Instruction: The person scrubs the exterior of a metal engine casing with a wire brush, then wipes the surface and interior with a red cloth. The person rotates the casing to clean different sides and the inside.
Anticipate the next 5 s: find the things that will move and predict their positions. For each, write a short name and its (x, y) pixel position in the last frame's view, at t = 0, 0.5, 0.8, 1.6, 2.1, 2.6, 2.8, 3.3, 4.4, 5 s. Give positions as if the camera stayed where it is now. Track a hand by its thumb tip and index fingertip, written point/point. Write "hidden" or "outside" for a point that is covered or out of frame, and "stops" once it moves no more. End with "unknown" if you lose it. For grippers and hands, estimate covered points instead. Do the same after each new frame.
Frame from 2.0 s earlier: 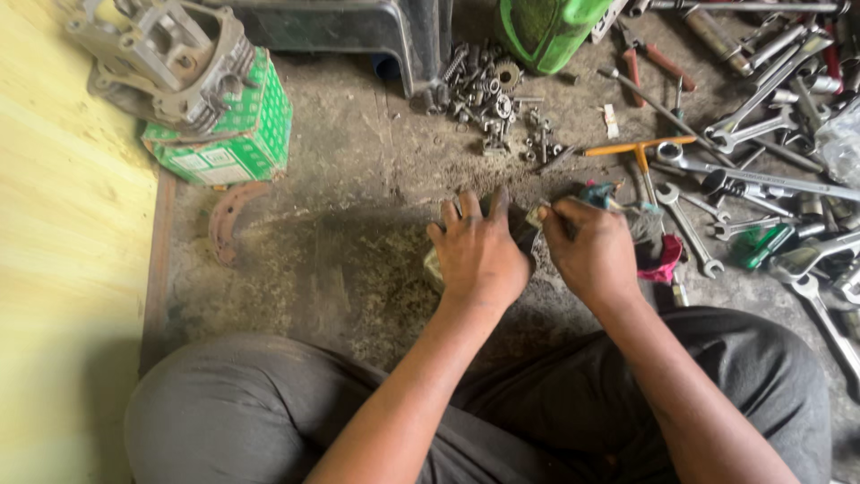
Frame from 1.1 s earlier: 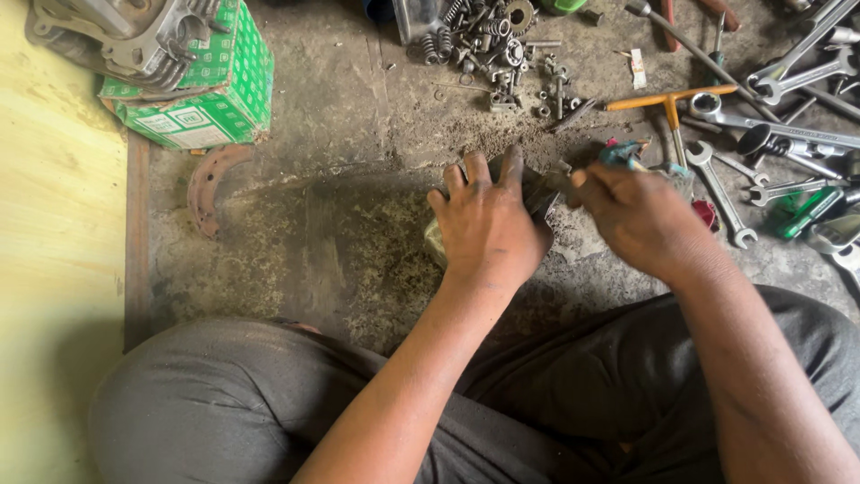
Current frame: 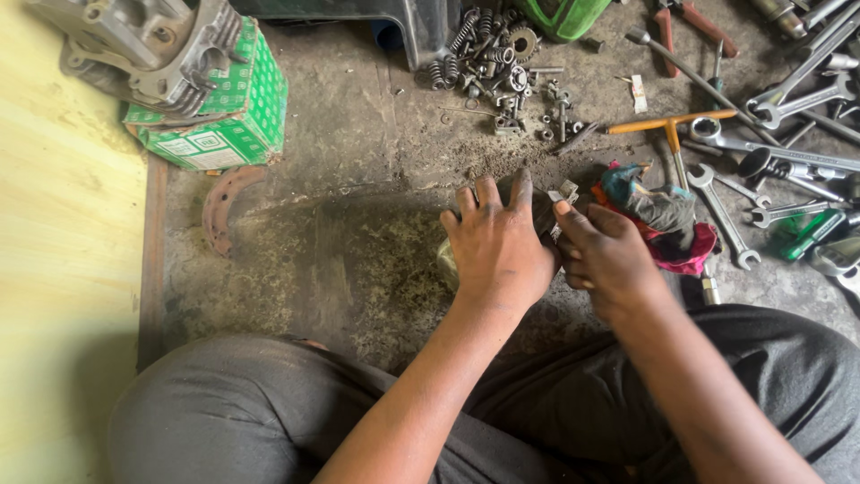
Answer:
metal engine casing: (503, 239) (498, 237) (498, 241) (505, 226) (501, 172) (473, 145) (487, 150) (511, 186) (558, 217) (539, 237)
small flat metal scraping tool: (558, 202) (586, 180) (648, 145) (685, 133) (708, 153) (573, 199) (564, 200) (602, 143) (607, 148) (590, 158)
left hand: (527, 245)/(515, 168) (533, 253)/(512, 168) (534, 261)/(510, 174) (555, 213)/(465, 166) (434, 150)/(445, 167) (399, 160)/(400, 158) (416, 166)/(411, 163) (453, 205)/(471, 214) (539, 207)/(518, 232) (559, 252)/(534, 263)
right hand: (564, 210)/(567, 228) (615, 202)/(601, 204) (648, 150)/(650, 162) (683, 140)/(674, 161) (662, 165)/(668, 168) (568, 204)/(593, 205) (561, 206)/(586, 211) (607, 149)/(616, 155) (614, 156)/(602, 174) (603, 157)/(585, 178)

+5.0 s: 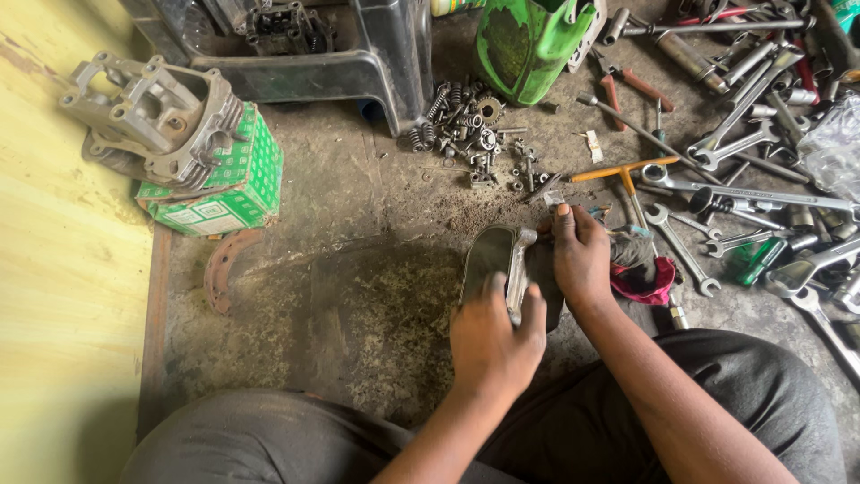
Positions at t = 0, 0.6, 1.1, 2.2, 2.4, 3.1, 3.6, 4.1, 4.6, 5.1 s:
metal engine casing: (513, 276) (515, 283) (519, 273) (518, 273) (515, 276) (511, 279) (483, 277) (475, 277) stops
small flat metal scraping tool: (555, 204) (538, 232) (542, 237) (560, 213) (529, 240) (584, 199) (582, 175) (538, 211) (564, 184) (529, 226)
left hand: (531, 287)/(512, 299) (495, 249)/(494, 269) (497, 236)/(501, 280) (491, 246)/(498, 283) (490, 246)/(499, 272) (483, 248)/(489, 288) (447, 222)/(451, 254) (452, 224)/(447, 254) (458, 214)/(438, 259) (451, 216)/(449, 261)
right hand: (565, 203)/(553, 222) (548, 237)/(548, 248) (540, 239)/(552, 239) (558, 216)/(551, 237) (531, 244)/(541, 257) (591, 207)/(590, 214) (567, 205)/(559, 206) (560, 214)/(555, 217) (570, 207)/(559, 209) (546, 199)/(541, 216)

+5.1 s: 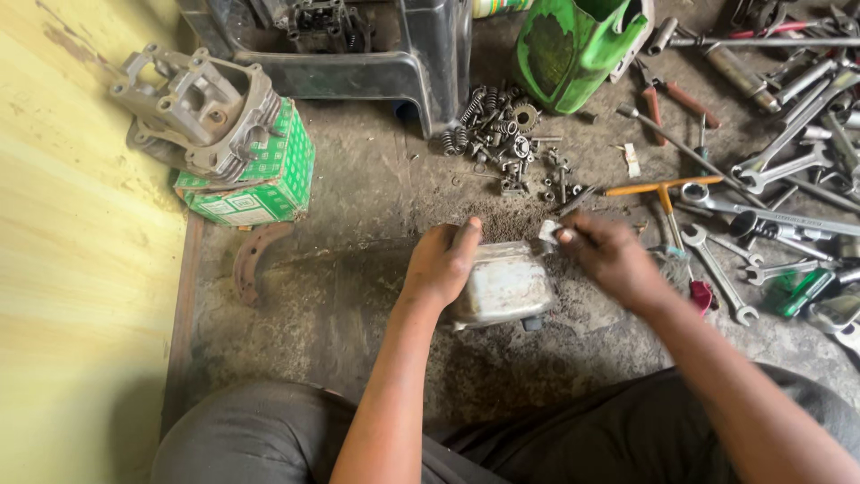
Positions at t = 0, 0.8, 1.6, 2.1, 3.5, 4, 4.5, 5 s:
metal engine casing: (497, 284) (495, 280) (497, 281) (493, 283) (475, 279) (476, 253) (463, 267) (457, 270)
small flat metal scraping tool: (554, 233) (547, 229) (597, 192) (544, 234) (600, 202) (607, 195) (585, 201) (528, 272)
left hand: (476, 218)/(470, 262) (475, 219)/(466, 252) (472, 217)/(469, 252) (474, 216)/(467, 258) (444, 208)/(439, 235) (402, 193)/(411, 215) (400, 203)/(412, 234) (391, 203)/(408, 233)
right hand: (575, 206)/(566, 223) (591, 227)/(591, 224) (609, 207)/(609, 201) (571, 222)/(553, 222) (609, 204)/(613, 205) (606, 202)/(614, 206) (592, 208)/(593, 209) (511, 289)/(519, 270)

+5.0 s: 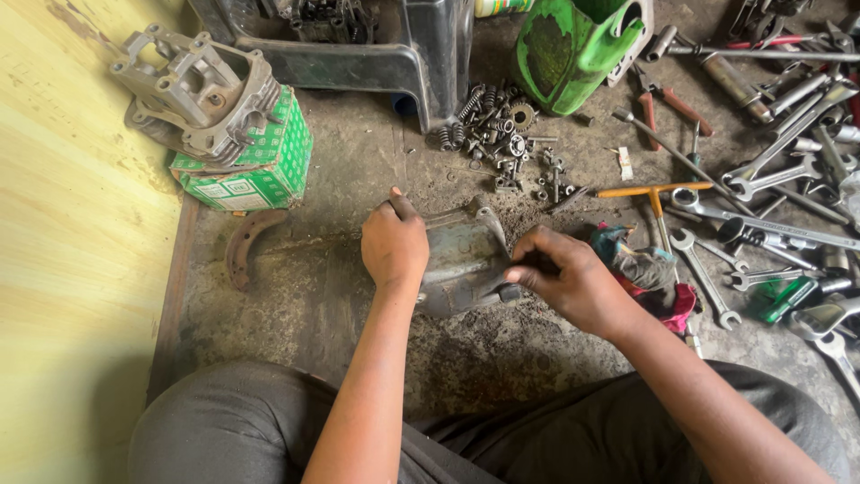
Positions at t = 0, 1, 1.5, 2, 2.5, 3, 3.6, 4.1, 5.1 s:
metal engine casing: (457, 261) (472, 263) (484, 264) (487, 255) (478, 251) (485, 248) (487, 254) (476, 268) (510, 258)
small flat metal scraping tool: (527, 263) (532, 233) (572, 245) (533, 238) (567, 202) (541, 232) (544, 220) (505, 242) (550, 226)
left hand: (395, 190)/(411, 222) (401, 200)/(426, 230) (404, 199)/(442, 235) (404, 200)/(440, 235) (398, 204)/(428, 228) (415, 189)/(437, 217) (423, 198)/(433, 227) (486, 212)/(454, 255) (505, 231)/(479, 227)
right hand: (509, 280)/(518, 262) (539, 251)/(538, 242) (572, 240)/(568, 235) (557, 234)/(542, 233) (578, 217)/(568, 213) (563, 229)/(555, 225) (563, 227)/(552, 216) (525, 257)/(523, 249) (572, 231)/(554, 225)

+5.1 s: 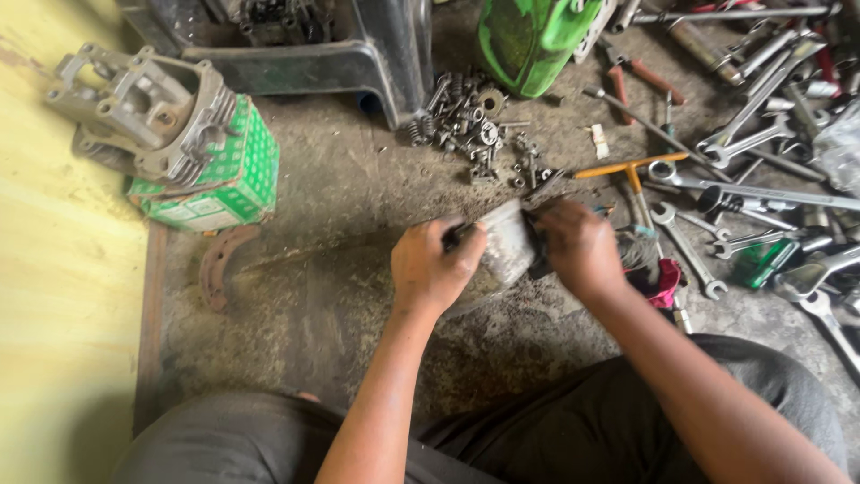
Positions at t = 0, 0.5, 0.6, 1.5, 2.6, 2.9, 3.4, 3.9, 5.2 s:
metal engine casing: (492, 255) (498, 260) (497, 258) (493, 254) (512, 255) stops
left hand: (483, 229)/(459, 225) (503, 221)/(483, 242) (503, 220)/(478, 254) (496, 218)/(486, 248) (525, 222)/(507, 247) (523, 224)/(509, 261) (516, 217)/(502, 233) (514, 221)/(504, 258) (508, 214)/(498, 239)
right hand: (554, 221)/(535, 217) (545, 226)/(530, 210) (547, 229)/(526, 212) (536, 225)/(545, 235) (548, 223)/(558, 242) (545, 222)/(552, 239) (539, 224)/(550, 241) (547, 219)/(558, 237) (540, 211)/(554, 224)

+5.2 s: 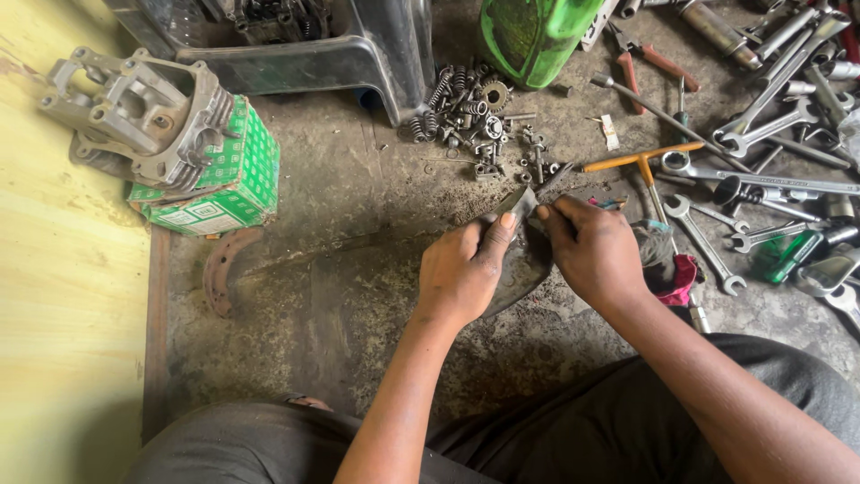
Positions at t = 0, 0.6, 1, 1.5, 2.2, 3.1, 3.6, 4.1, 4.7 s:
small flat metal scraping tool: (536, 218) (527, 219) (523, 223) (559, 206) (540, 232) (542, 230) (537, 227) (544, 228) (544, 226)
left hand: (506, 218)/(497, 242) (503, 213)/(499, 247) (504, 210)/(487, 244) (489, 203)/(482, 237) (492, 209)/(488, 242) (507, 216)/(491, 254) stops
right hand: (540, 212)/(555, 225) (533, 210)/(551, 228) (528, 218)/(543, 232) (549, 218)/(554, 189) (531, 232)/(533, 210) (539, 235)/(540, 204) stops

